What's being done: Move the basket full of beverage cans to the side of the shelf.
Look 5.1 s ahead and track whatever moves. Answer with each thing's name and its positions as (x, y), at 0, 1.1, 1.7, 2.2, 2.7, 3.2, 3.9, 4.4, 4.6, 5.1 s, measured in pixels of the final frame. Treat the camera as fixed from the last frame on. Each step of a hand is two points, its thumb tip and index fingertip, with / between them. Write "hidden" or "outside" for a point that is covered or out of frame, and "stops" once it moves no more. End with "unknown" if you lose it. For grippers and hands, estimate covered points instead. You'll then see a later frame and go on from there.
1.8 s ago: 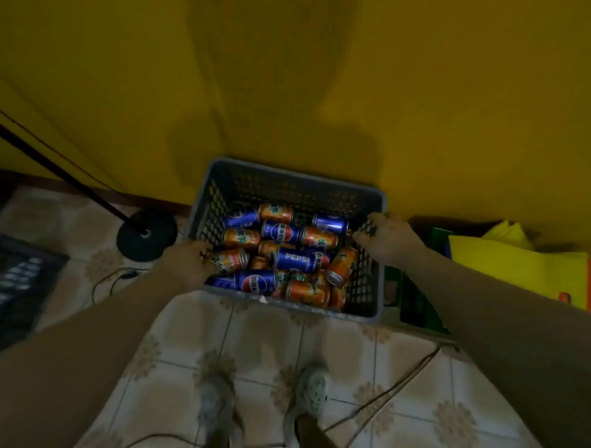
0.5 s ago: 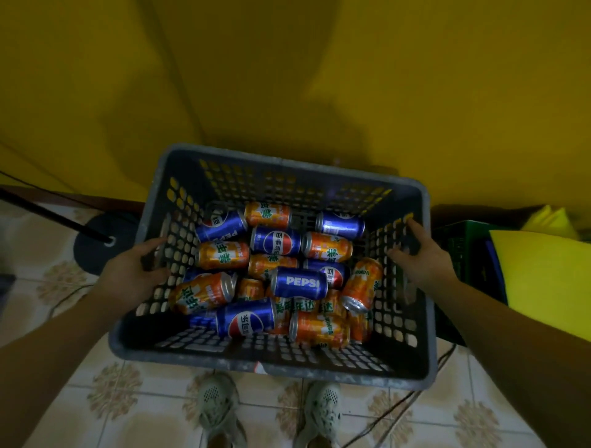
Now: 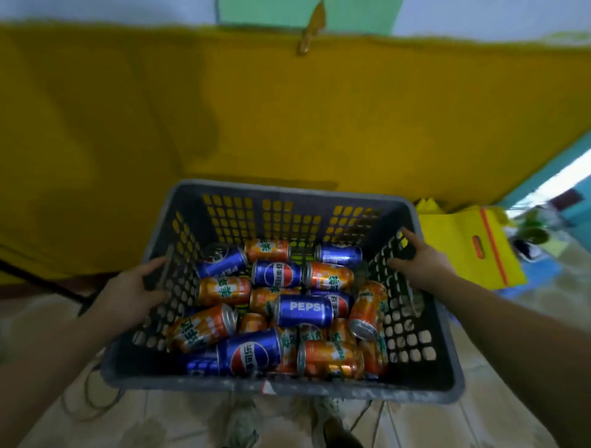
gray plastic basket: (286, 294) outside hidden hidden hidden hidden hidden hidden hidden hidden
left hand: (167, 291)/(164, 256) outside outside outside outside unknown

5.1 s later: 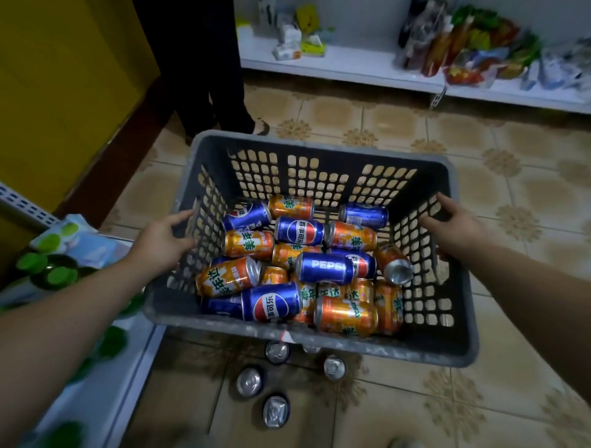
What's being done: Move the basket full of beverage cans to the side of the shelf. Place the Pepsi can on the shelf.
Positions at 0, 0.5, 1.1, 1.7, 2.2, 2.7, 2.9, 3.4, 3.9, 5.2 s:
gray plastic basket: (316, 249) (310, 232) (304, 250) (303, 279) (308, 285) stops
blue Pepsi can: (324, 268) (324, 268) (324, 268) (324, 268) (307, 292) (266, 277) (128, 308) hidden hidden hidden
left hand: (194, 240)/(190, 209) (201, 219)/(198, 192) (213, 247)/(208, 224) (216, 276)/(207, 245) (282, 312)/(279, 289) (267, 314)/(253, 263) (196, 336)/(165, 251) unknown
right hand: (422, 216)/(440, 192) (411, 200)/(426, 185) (392, 222)/(406, 205) (378, 262)/(399, 237) (315, 312)/(323, 277) (268, 280)/(289, 233) (179, 278)/(211, 212) unknown

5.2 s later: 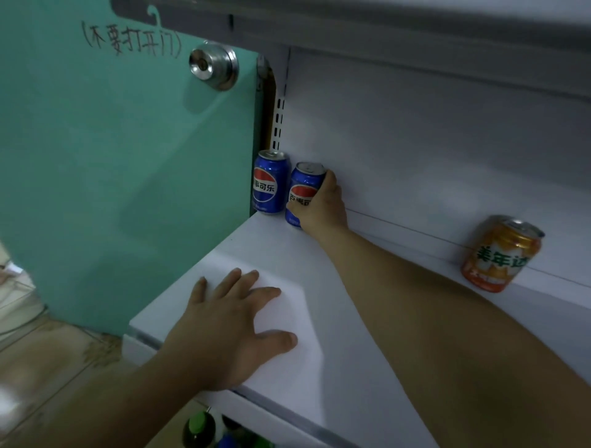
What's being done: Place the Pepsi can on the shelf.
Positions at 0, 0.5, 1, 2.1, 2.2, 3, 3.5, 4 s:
right hand: (289, 204)/(321, 172) (285, 199)/(320, 170) (262, 179)/(277, 145) (270, 179)/(288, 149) (282, 182)/(299, 145) (375, 245)/(398, 212) unknown

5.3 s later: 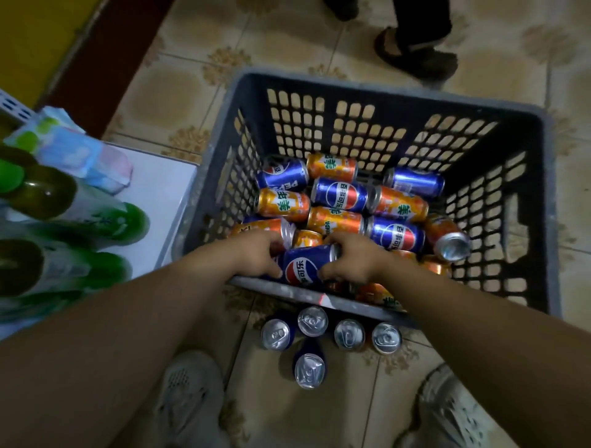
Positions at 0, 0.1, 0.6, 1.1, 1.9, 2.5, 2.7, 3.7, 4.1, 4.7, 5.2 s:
left hand: (282, 278)/(288, 246) (287, 267)/(285, 228) unknown
right hand: (317, 273)/(323, 242) (321, 257)/(327, 230) unknown

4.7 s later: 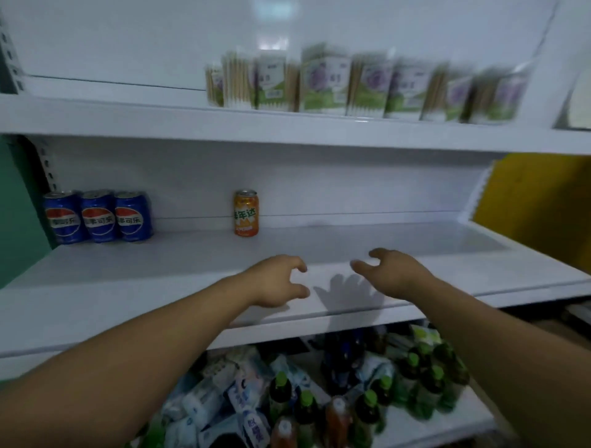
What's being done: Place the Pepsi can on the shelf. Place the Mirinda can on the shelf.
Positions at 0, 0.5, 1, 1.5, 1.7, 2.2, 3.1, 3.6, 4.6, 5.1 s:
orange Mirinda can: hidden hidden hidden outside outside outside (513, 298) (310, 271) (272, 214) (269, 212)
left hand: (311, 289)/(306, 266) outside outside outside outside outside (499, 345)/(469, 304) (266, 304)/(247, 280) (253, 291)/(235, 265) (253, 290)/(235, 265)
right hand: (348, 259)/(369, 250) outside outside outside outside outside (489, 260)/(508, 240) (296, 255)/(319, 227) (265, 225)/(281, 210) (260, 230)/(282, 217)

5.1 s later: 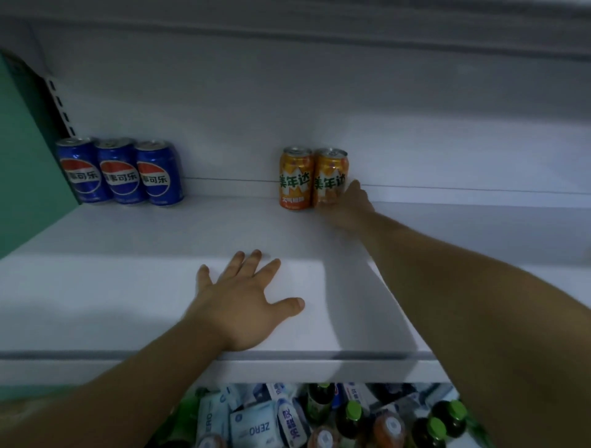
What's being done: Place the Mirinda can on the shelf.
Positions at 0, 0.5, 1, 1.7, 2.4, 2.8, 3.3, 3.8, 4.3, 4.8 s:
orange Mirinda can: outside outside outside outside outside outside outside hidden outside (392, 263)
left hand: (300, 295)/(277, 252) (455, 347)/(416, 282) unknown
right hand: (313, 204)/(343, 187) (509, 289)/(534, 247) unknown

